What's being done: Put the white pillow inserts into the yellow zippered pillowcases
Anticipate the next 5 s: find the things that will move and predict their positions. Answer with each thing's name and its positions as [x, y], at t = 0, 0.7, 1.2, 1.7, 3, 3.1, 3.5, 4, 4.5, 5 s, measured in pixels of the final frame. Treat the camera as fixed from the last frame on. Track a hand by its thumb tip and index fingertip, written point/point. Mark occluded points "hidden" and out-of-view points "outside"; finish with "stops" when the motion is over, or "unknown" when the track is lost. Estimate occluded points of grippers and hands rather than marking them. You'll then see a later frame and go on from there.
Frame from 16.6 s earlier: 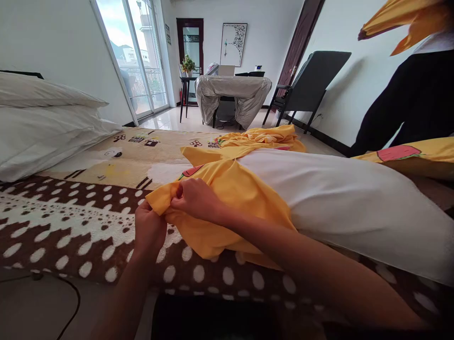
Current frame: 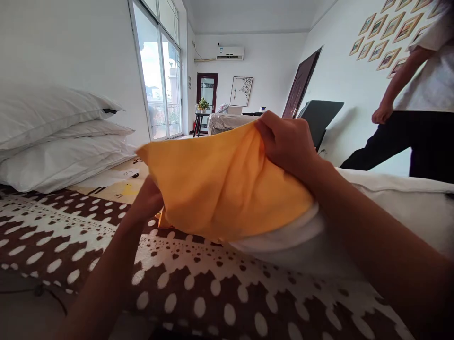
yellow zippered pillowcase: [227, 184] [214, 194] [209, 193] [228, 185] [215, 193] [215, 193] [215, 198] [213, 198] [229, 195] [241, 192]
white pillow insert: [333, 227] [352, 226] [344, 224] [342, 223] [338, 221] [336, 220] [341, 218] [320, 228] [318, 225] [330, 230]
right hand: [256, 126]/[256, 133] [209, 162]/[191, 142] [206, 142]/[200, 153] [168, 166]/[168, 166] [165, 152]/[189, 165] [163, 151]/[186, 165] [150, 153]/[170, 161] [192, 161]/[204, 164] [251, 167]/[256, 169] [274, 132]/[283, 130]

